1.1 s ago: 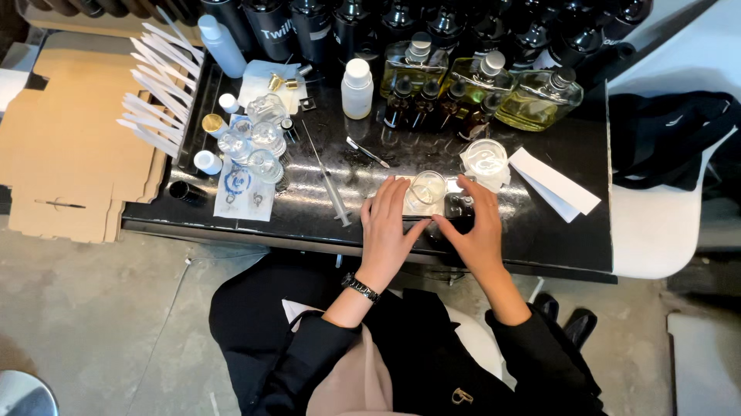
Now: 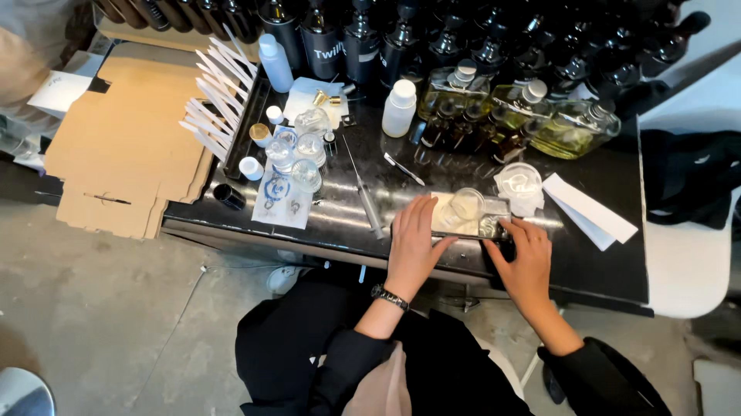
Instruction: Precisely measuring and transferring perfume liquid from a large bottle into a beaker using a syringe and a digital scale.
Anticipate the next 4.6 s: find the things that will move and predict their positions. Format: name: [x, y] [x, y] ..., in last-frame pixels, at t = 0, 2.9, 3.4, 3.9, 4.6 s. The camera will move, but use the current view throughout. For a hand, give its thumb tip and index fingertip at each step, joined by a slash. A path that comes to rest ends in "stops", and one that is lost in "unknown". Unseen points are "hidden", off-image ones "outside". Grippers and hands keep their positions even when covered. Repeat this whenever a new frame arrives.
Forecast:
right hand: [486, 243]/[502, 225] [487, 236]/[494, 216] [492, 231]/[497, 211] [495, 231]/[494, 206] [497, 244]/[495, 221]

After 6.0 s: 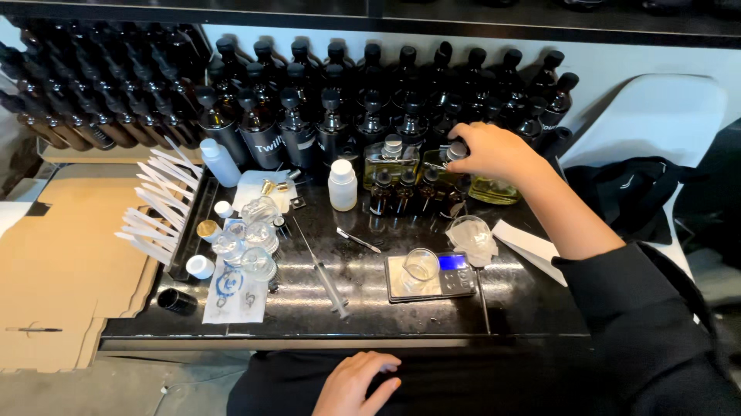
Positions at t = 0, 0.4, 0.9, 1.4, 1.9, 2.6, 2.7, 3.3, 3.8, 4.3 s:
glass perfume bottle with yellow liquid: [449, 169] [448, 169] [511, 141] [433, 367] [424, 355] [437, 344] [437, 347] [433, 359] [428, 384] [438, 352]
silver bottle cap: [457, 149] hidden hidden hidden hidden [519, 297] [516, 299] [507, 298] [498, 297] [498, 297]
syringe with long needle: [329, 288] [329, 288] [329, 288] [329, 288] [329, 288] [329, 288] [329, 288] [323, 279] [320, 302] hidden
left hand: [398, 378]/[400, 365] [396, 380]/[398, 366] [387, 367]/[391, 348] [455, 400]/[438, 321] [440, 367]/[429, 323] [436, 363]/[423, 315] [435, 364]/[422, 316] [427, 371]/[415, 334] [427, 373]/[416, 334] [442, 367]/[425, 320]
right hand: [451, 167]/[452, 139] [448, 181]/[446, 158] [517, 158]/[523, 107] [462, 389]/[444, 346] [442, 372]/[430, 336] [515, 315]/[513, 292] [515, 316]/[510, 294] [352, 304]/[341, 309] [339, 360]/[343, 354] unknown

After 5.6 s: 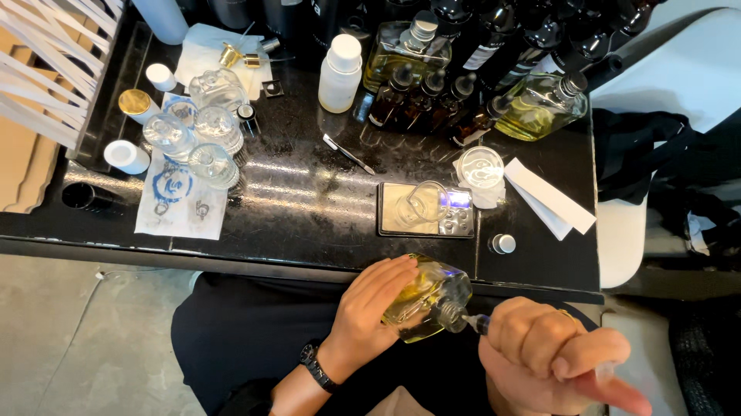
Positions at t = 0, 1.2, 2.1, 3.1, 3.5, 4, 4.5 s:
glass perfume bottle with yellow liquid: [426, 300] [414, 292] [408, 284] [405, 281] [403, 286] [405, 282] [432, 286]
syringe with long needle: [492, 328] [531, 203] [526, 307] [667, 313] [528, 206] [529, 203] hidden
left hand: [429, 311]/[417, 271] [420, 305]/[404, 264] [411, 293]/[395, 255] [412, 295]/[391, 252] [409, 299]/[391, 256] [413, 297]/[395, 254] [435, 305]/[428, 254]
right hand: [650, 405]/[565, 367] [619, 191]/[572, 209] [680, 352]/[644, 373] [728, 351]/[738, 356] [678, 218]/[601, 236] [673, 208]/[603, 210] unknown

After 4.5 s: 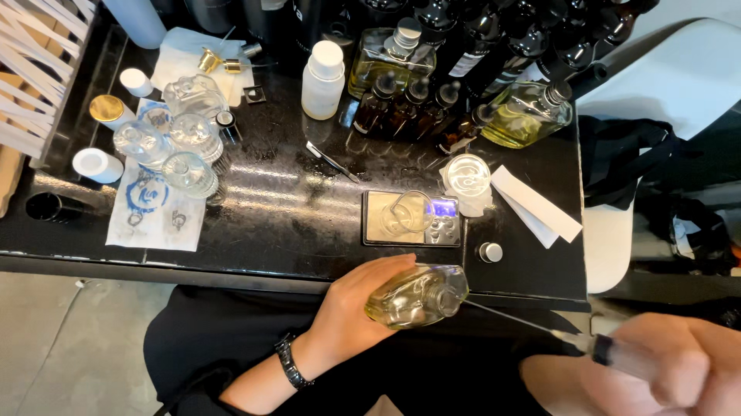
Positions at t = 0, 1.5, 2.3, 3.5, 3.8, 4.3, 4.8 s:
glass perfume bottle with yellow liquid: [417, 297] [400, 298] stops
syringe with long needle: hidden [505, 227] [595, 340] [617, 307] [518, 233] [513, 222] [545, 252]
left hand: [420, 316]/[413, 264] [405, 308]/[393, 266] stops

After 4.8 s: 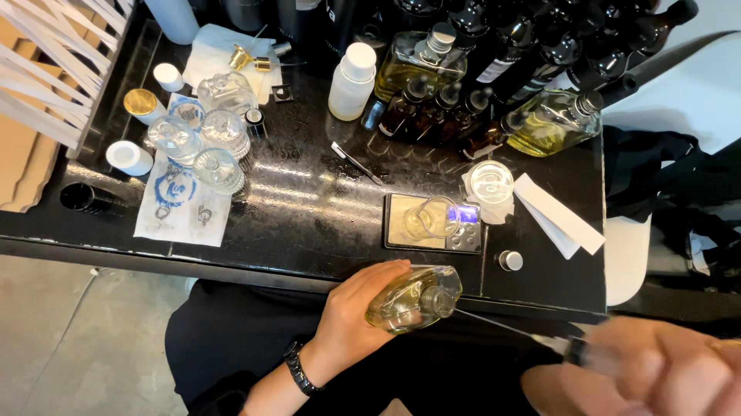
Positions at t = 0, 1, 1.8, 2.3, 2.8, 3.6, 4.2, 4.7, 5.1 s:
syringe with long needle: [573, 267] [645, 337] [550, 240] hidden hidden [496, 307] [544, 249] [546, 249] [516, 265]

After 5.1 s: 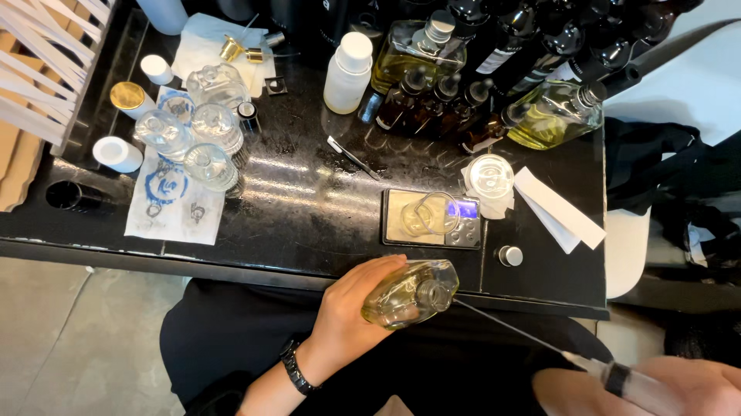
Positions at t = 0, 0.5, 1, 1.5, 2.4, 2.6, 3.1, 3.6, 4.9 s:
syringe with long needle: [519, 269] [467, 299] [537, 319] [530, 241] [575, 349] [478, 308] [505, 309] [586, 263] [602, 353]

